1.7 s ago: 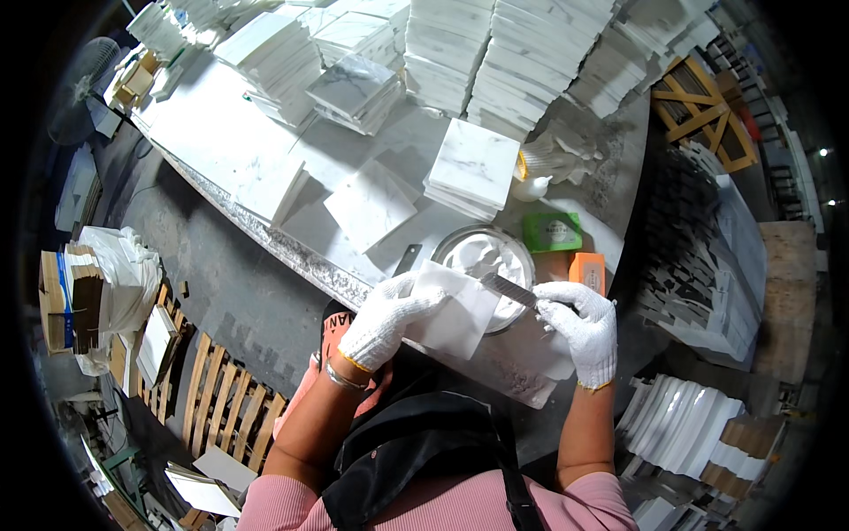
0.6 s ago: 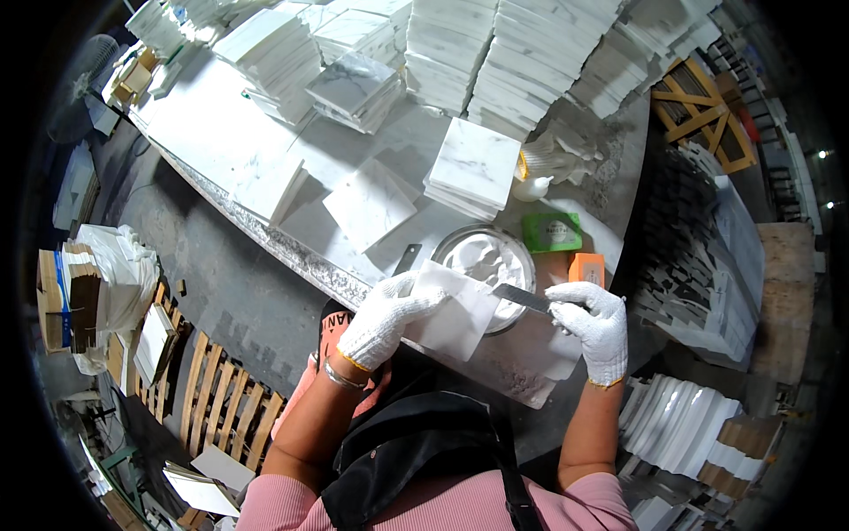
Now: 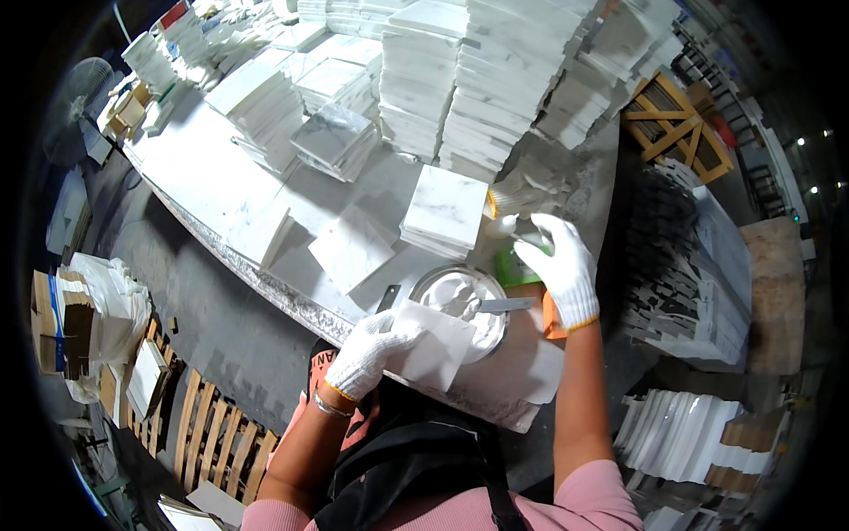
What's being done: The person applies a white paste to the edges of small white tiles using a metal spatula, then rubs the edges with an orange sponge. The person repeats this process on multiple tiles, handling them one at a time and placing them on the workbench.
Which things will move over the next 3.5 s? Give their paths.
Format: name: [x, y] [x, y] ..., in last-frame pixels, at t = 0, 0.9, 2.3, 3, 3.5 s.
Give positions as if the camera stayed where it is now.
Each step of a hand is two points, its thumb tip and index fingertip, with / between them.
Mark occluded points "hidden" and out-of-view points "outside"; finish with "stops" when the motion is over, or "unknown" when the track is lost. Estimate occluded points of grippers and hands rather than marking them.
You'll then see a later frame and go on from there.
small white squeeze bottle: [500, 228] [512, 327] [509, 328] [508, 326] [536, 237]
right hand: [522, 246]/[538, 220] [511, 346]/[511, 315] [505, 346]/[505, 317] [507, 340]/[504, 313] [530, 246]/[534, 224]

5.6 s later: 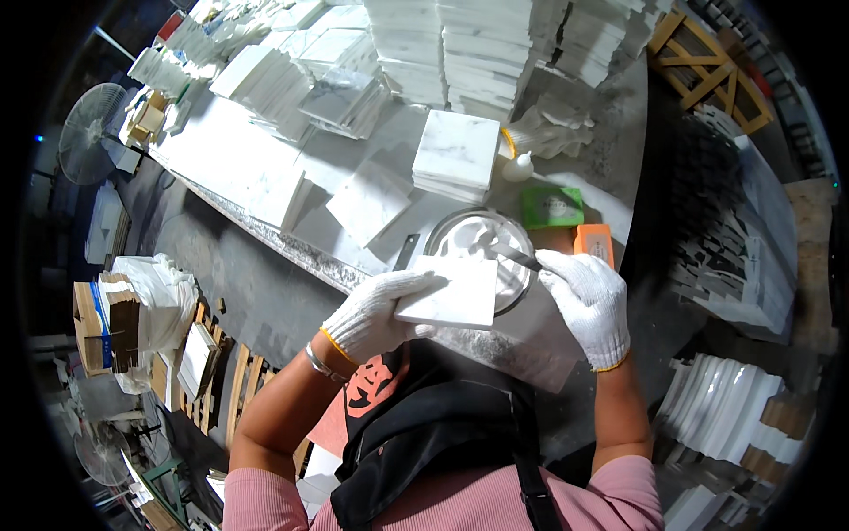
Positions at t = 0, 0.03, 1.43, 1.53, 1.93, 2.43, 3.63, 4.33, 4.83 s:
small white marble tile: [451, 292] [451, 290] [568, 333] [568, 334] [564, 331] [570, 330] stops
flat metal spatula blade: [519, 258] [523, 259] [610, 352] [604, 347] [586, 330] [589, 331] [583, 346] [585, 345] [592, 355]
left hand: [433, 287]/[443, 276] [432, 284]/[443, 278] [565, 323]/[584, 292] [554, 336]/[578, 295] [530, 358]/[559, 296] [534, 351]/[568, 295] [531, 352]/[567, 298] [531, 355]/[568, 297] [527, 358]/[565, 300]
right hand: [547, 276]/[545, 254] [549, 278]/[549, 256] [611, 375]/[616, 358] [607, 368]/[612, 349] [596, 348]/[599, 329] [599, 351]/[601, 334] [594, 365]/[595, 348] [583, 366]/[591, 345] [560, 380]/[563, 361]

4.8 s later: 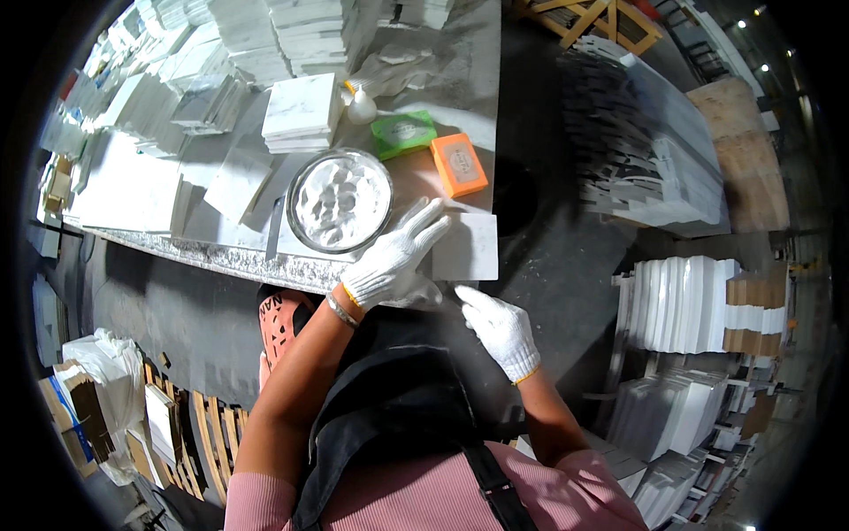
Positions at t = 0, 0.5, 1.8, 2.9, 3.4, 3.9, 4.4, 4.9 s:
orange sponge block: [458, 165] [458, 165] [513, 264] [511, 243] [509, 268] [511, 271] [510, 240] [509, 228]
left hand: [430, 293]/[446, 221] [457, 359]/[469, 321] [451, 253]/[456, 220] stops
right hand: [473, 305]/[468, 284] [514, 308]/[515, 278] [519, 270]/[521, 241] [510, 251]/[512, 232] [503, 272]/[520, 239] [507, 271]/[517, 248] [499, 251]/[514, 228] [504, 240]/[516, 216]

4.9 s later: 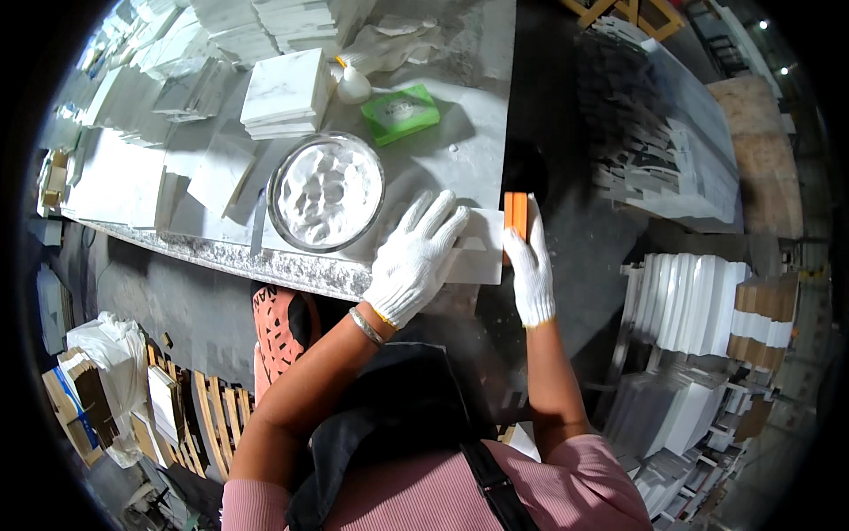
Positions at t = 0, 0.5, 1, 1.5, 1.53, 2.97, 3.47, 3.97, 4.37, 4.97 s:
small white marble tile: [472, 246] [474, 247] [473, 246] [472, 245] [473, 245] [471, 242] [486, 245] [474, 231] [467, 231] [482, 189]
orange sponge block: [516, 222] [519, 249] [515, 262] [496, 138] [491, 133] [475, 133] stops
left hand: [454, 248]/[460, 215] [455, 244]/[460, 214] [454, 246]/[459, 214] [455, 243]/[462, 212] [454, 243]/[462, 211] [446, 238]/[455, 207] [454, 247]/[465, 211] [495, 289]/[491, 275] [492, 293]/[493, 283] [483, 250]/[499, 194]
right hand: [509, 235]/[524, 206] [513, 255]/[526, 224] [511, 268]/[528, 233] [497, 151]/[520, 121] [488, 142]/[513, 112] [493, 277]/[514, 229] [527, 281]/[530, 253] [494, 267]/[488, 245] [578, 272]/[556, 246] [542, 265]/[532, 247]

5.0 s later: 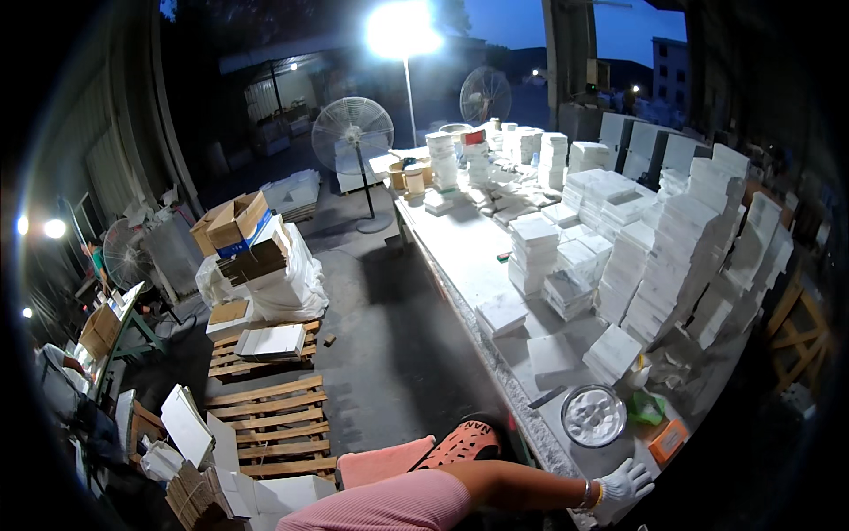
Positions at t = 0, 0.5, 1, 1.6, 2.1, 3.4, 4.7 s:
small white marble tile: [639, 475] [637, 479] [639, 489] [640, 491] [639, 490] [639, 486] [624, 493]
flat metal spatula blade: hidden hidden [651, 476] [642, 496] [640, 493] [655, 524] hidden
left hand: [609, 510]/[645, 484] [615, 517]/[656, 442] [619, 520]/[661, 456] [622, 520]/[660, 458] [623, 519]/[659, 459] [621, 501]/[650, 472] [611, 488]/[625, 476]
right hand: [639, 527]/[640, 518] [652, 521]/[661, 506] [653, 489]/[656, 477] [644, 509]/[646, 495] [645, 503]/[647, 487] outside/[664, 518] [632, 474]/[628, 458]

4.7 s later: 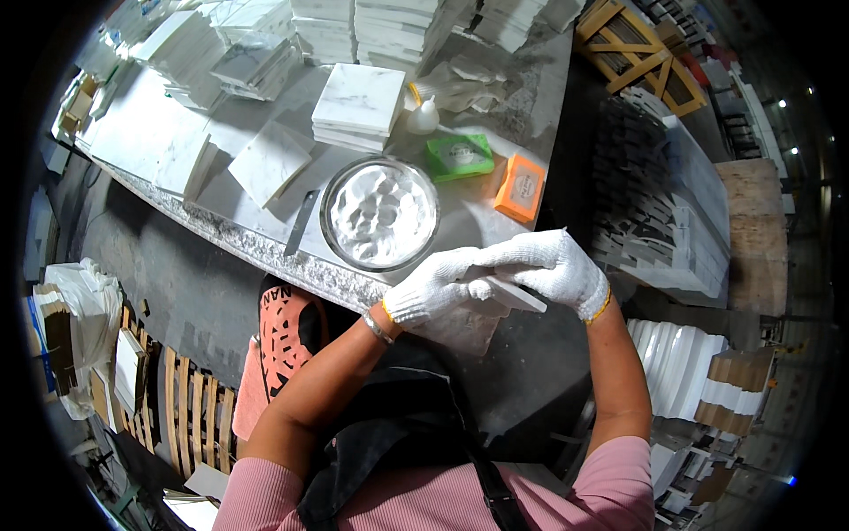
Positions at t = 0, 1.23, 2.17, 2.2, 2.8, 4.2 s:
small white marble tile: [507, 291] [507, 288] [493, 290] [495, 291] [491, 296] [409, 353]
flat metal spatula blade: hidden hidden [527, 313] [528, 315] [509, 273] [512, 297]
left hand: [485, 293]/[494, 264] [490, 291]/[497, 279] [505, 281]/[517, 240] [501, 287]/[512, 242] [474, 333]/[484, 268] [349, 291]/[450, 320]
right hand: [505, 275]/[484, 255] [539, 297]/[513, 277] [518, 326]/[509, 307] [518, 327]/[508, 309] [524, 287]/[518, 269] [515, 315]/[508, 303]

